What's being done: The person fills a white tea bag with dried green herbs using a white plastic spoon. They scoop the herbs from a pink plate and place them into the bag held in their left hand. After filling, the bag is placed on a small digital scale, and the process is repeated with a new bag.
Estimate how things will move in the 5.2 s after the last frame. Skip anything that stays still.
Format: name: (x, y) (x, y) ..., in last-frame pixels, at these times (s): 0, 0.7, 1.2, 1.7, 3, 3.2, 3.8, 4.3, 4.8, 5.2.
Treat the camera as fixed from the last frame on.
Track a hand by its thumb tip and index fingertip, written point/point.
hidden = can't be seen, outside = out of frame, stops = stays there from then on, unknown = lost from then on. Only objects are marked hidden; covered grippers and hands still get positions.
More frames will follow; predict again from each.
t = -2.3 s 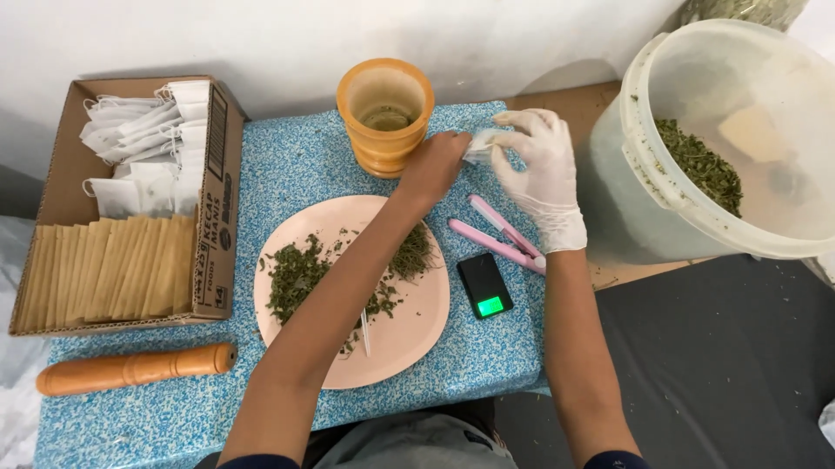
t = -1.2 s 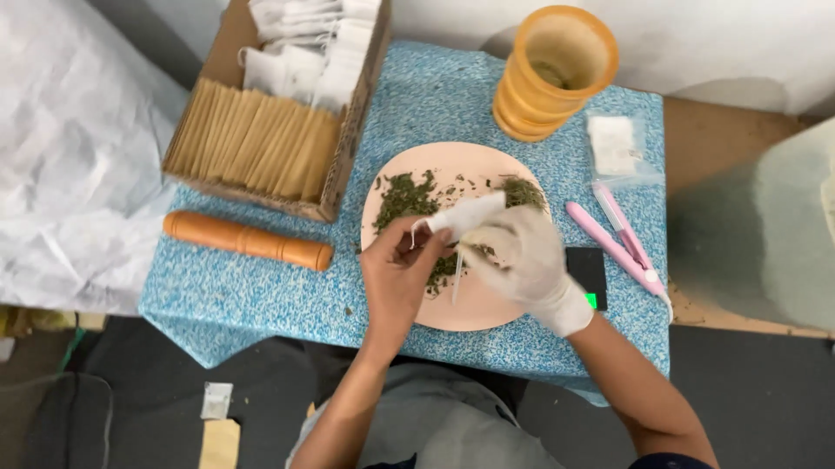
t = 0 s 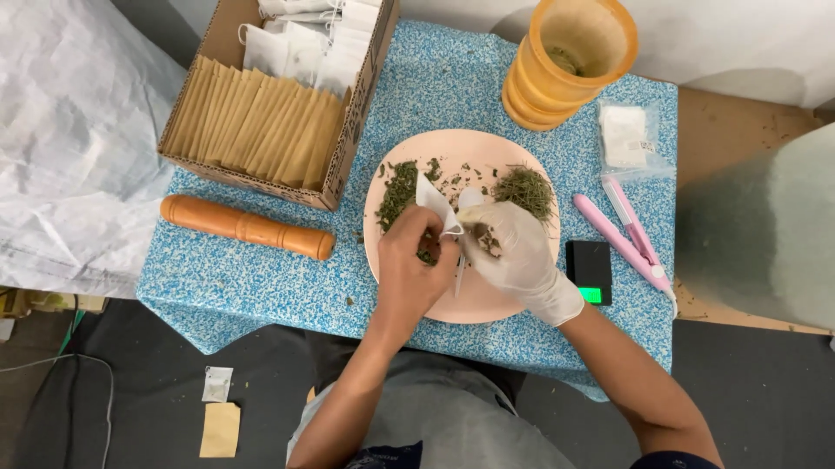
white drawstring tea bag: (438, 206) (433, 201) (440, 207) (449, 221) (473, 231) (466, 229) (467, 242) (458, 207) (462, 194) (465, 198)
left hand: (445, 231)/(445, 237) (446, 224)/(453, 227) (405, 223)/(428, 168) (443, 225)/(457, 205) (467, 263)/(492, 219) (458, 236)/(494, 206) (474, 214)/(487, 216) (452, 199)/(457, 166) (465, 231)/(476, 233) (472, 233)/(476, 251)
right hand: (463, 230)/(461, 213) (460, 220)/(451, 210) (442, 249)/(451, 219) (451, 225)/(448, 211) (482, 213)/(492, 171) (489, 206)/(493, 170) (450, 231)/(459, 203) (476, 200)/(489, 183) (448, 236)/(503, 167) (466, 243)/(524, 154)

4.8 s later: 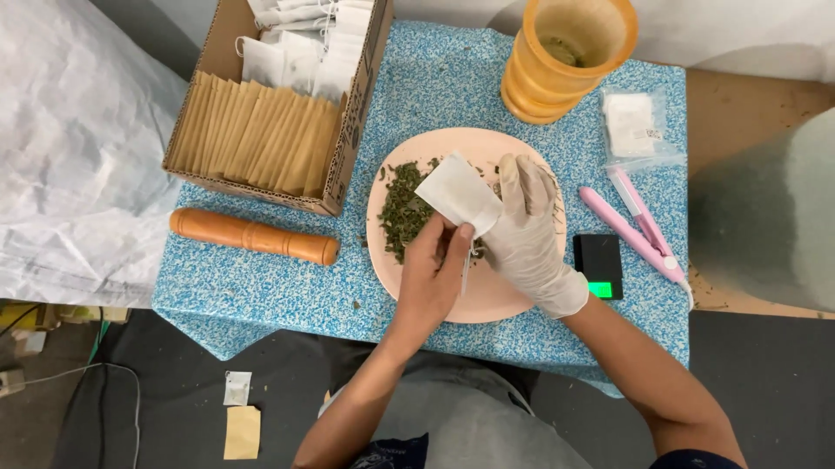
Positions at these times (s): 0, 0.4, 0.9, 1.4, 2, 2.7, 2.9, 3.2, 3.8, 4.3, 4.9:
white drawstring tea bag: (459, 194) (462, 198) (458, 188) (458, 192) (450, 250) (423, 242) stops
white plastic spoon: (466, 271) (466, 271) (466, 271) (466, 271) (466, 271) (466, 271) (466, 271) (466, 271) (470, 199) (521, 232) (497, 232)
left hand: (463, 231)/(476, 232) (470, 233)/(476, 251) (460, 228)/(467, 250) (461, 232)/(469, 247) (461, 278)/(472, 225) (443, 268)/(449, 221) (437, 260)/(440, 218) (428, 254)/(435, 217) (423, 253)/(421, 221) (424, 251)/(421, 219) (421, 248)/(418, 212)
right hand: (449, 237)/(499, 164) (465, 244)/(520, 150) (449, 216)/(505, 152) (453, 215)/(496, 159) (437, 238)/(446, 208) (434, 238)/(434, 224) (425, 247)/(426, 213) (455, 226)/(426, 232) (482, 258)/(488, 253) (564, 279)/(553, 267) (545, 259)/(533, 255)

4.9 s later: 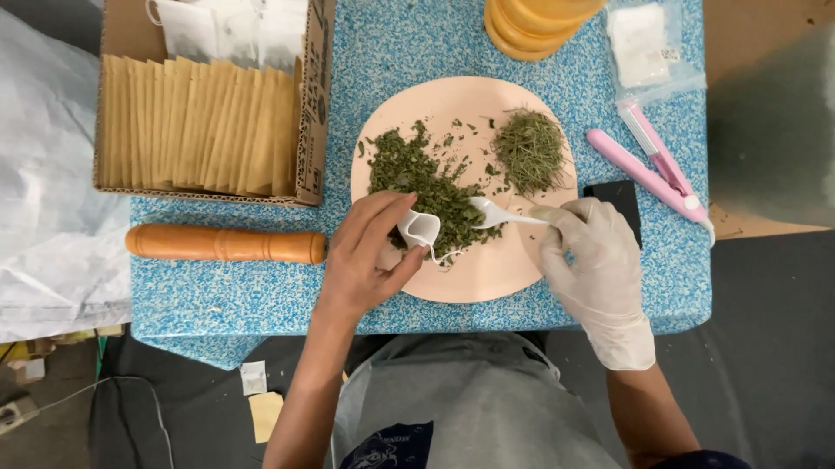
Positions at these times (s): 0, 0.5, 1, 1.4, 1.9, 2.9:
white plastic spoon: (511, 218) (515, 213) (527, 206) (534, 204) (537, 202) (516, 213)
right hand: (560, 227)/(546, 224) (537, 218)/(538, 204) (563, 196)/(556, 196) (573, 189)/(561, 195) (577, 190)/(563, 194) (578, 195)/(557, 194)

